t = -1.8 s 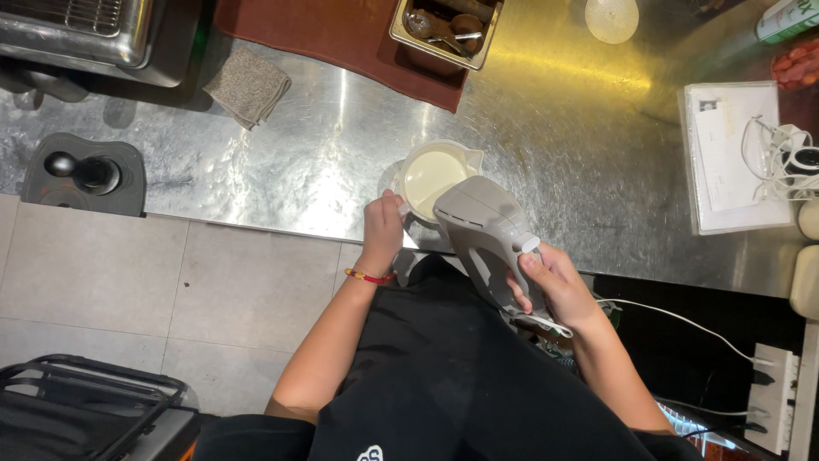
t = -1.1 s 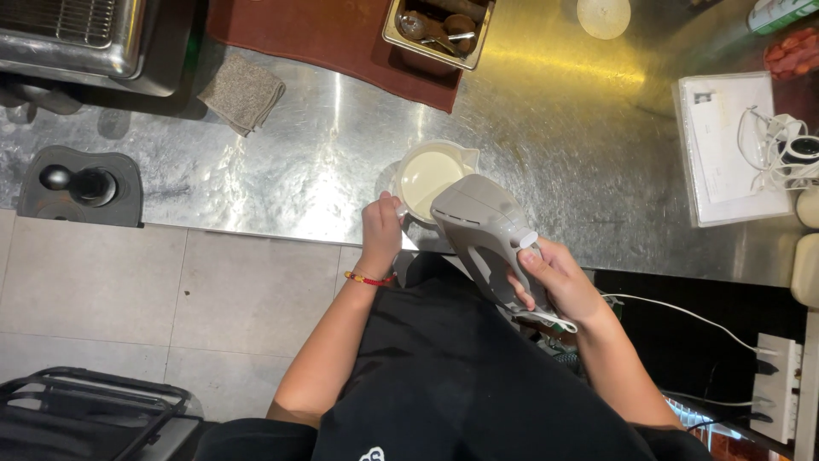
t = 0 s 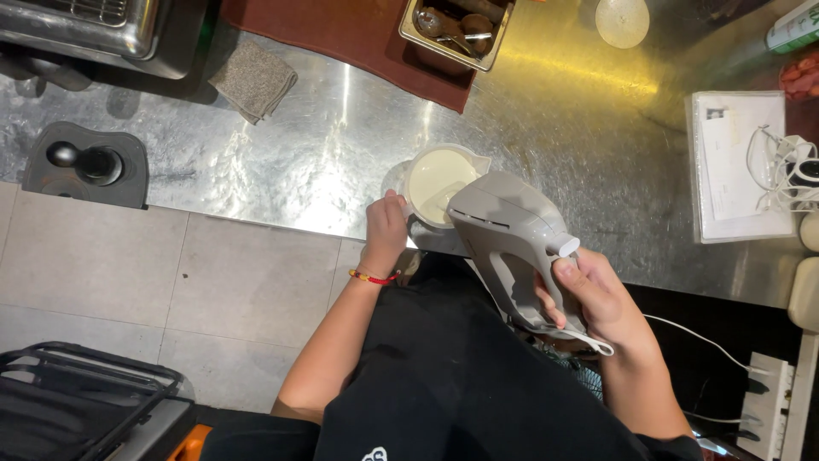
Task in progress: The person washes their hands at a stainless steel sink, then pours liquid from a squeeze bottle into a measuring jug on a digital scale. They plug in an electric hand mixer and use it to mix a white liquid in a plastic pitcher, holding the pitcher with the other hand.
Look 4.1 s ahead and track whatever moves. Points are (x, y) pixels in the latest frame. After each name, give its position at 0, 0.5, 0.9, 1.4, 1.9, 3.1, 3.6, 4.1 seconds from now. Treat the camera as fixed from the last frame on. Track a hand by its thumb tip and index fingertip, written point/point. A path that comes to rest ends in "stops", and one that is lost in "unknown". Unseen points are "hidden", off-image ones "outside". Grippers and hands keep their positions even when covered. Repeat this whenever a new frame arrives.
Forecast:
grey electric hand mixer: (514, 243) (515, 245) (512, 244) (505, 241) (500, 239) (512, 237) (501, 233) (502, 234)
right hand: (562, 262)/(540, 277) (562, 265)/(543, 283) (558, 262)/(539, 279) (552, 259)/(532, 273) (544, 257)/(529, 272) (555, 254)/(538, 270) (543, 247)/(528, 267) (543, 250)/(530, 267)

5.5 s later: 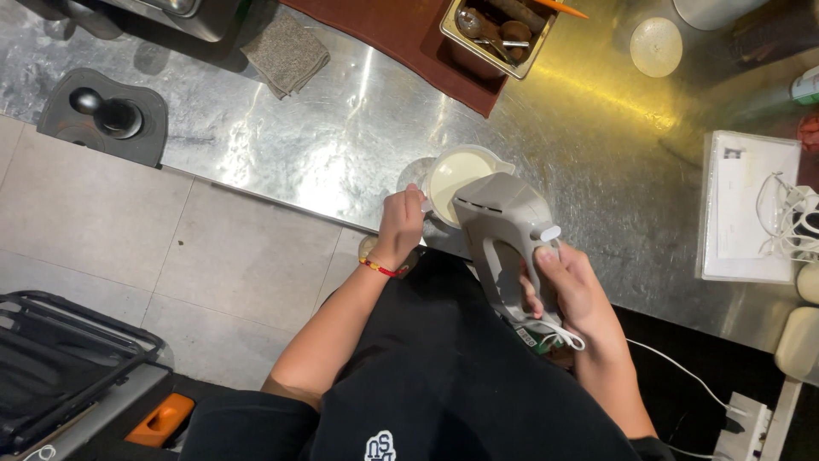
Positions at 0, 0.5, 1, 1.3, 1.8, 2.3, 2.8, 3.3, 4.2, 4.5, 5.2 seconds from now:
grey electric hand mixer: (505, 237) (517, 245) (522, 249) (525, 252) (520, 241) (503, 235) (522, 245) (518, 247) stops
left hand: (413, 188)/(421, 205) (412, 185)/(423, 210) (411, 186)/(419, 212) (413, 189)/(421, 207) (410, 190)/(421, 212) (409, 190)/(419, 210) (412, 191)/(417, 207) (418, 205)/(417, 198) (418, 204)/(416, 200) (419, 205)/(416, 199) (417, 198)/(415, 200)
right hand: (546, 252)/(529, 270) (554, 263)/(536, 281) (560, 263)/(541, 279) (563, 270)/(544, 286) (561, 259)/(541, 273) (547, 255)/(532, 271) (563, 258)/(544, 276) (557, 264)/(537, 281) (549, 267)/(528, 283) (546, 267)/(525, 281) (555, 271)/(533, 287)

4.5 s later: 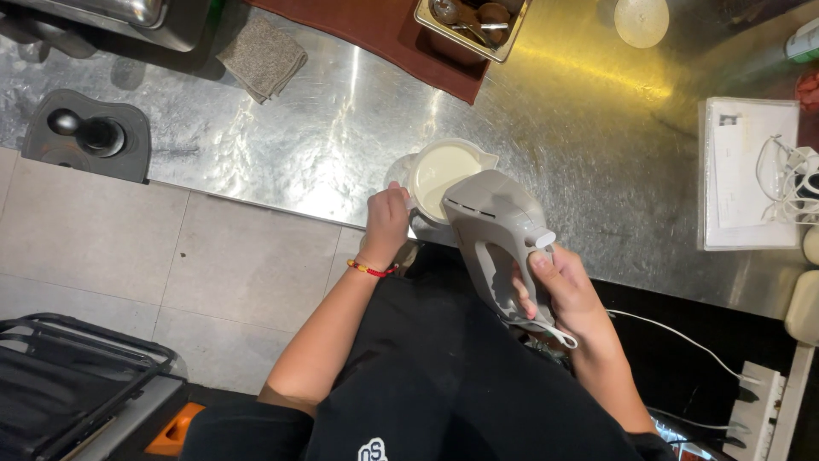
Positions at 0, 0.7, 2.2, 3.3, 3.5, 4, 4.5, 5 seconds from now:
grey electric hand mixer: (498, 236) (503, 237) (494, 232) (503, 239) (486, 229) (497, 234) (515, 245) (500, 235)
right hand: (537, 253)/(517, 268) (546, 256)/(525, 274) (535, 250)/(519, 264) (546, 259)/(531, 276) (527, 245)/(516, 261) (541, 252)/(524, 265) (561, 264)/(542, 280) (543, 253)/(528, 270)

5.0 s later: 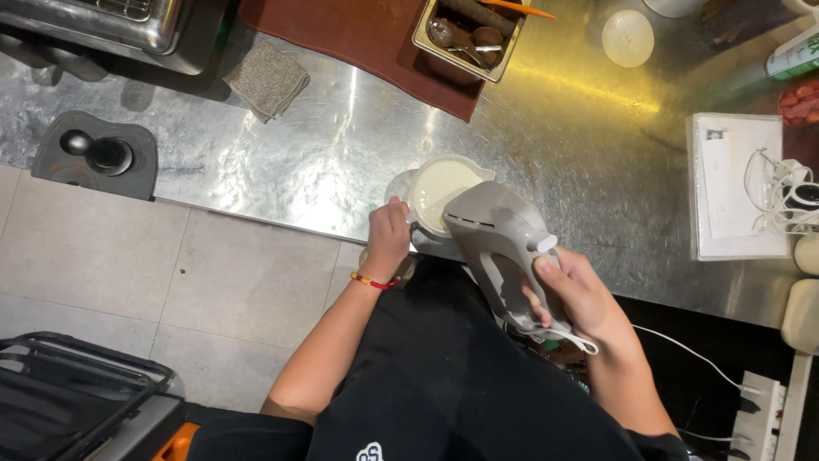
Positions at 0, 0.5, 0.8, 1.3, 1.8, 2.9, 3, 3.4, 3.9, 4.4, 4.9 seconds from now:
left hand: (406, 213)/(404, 204) (406, 214)/(404, 202) (404, 213)/(403, 203) (405, 209)/(405, 210) (406, 209)/(404, 208) (397, 196)/(406, 221) (395, 195)/(405, 223) (398, 198)/(407, 219) (405, 204)/(403, 206) (394, 195)/(405, 225) (395, 195)/(405, 222)
right hand: (540, 262)/(527, 278) (526, 254)/(516, 271) (555, 266)/(539, 283) (530, 252)/(520, 272) (537, 253)/(523, 268) (552, 257)/(536, 278) (553, 262)/(538, 284) (527, 247)/(514, 267) (536, 257)/(524, 274) (552, 270)/(537, 288) (540, 254)/(528, 273)

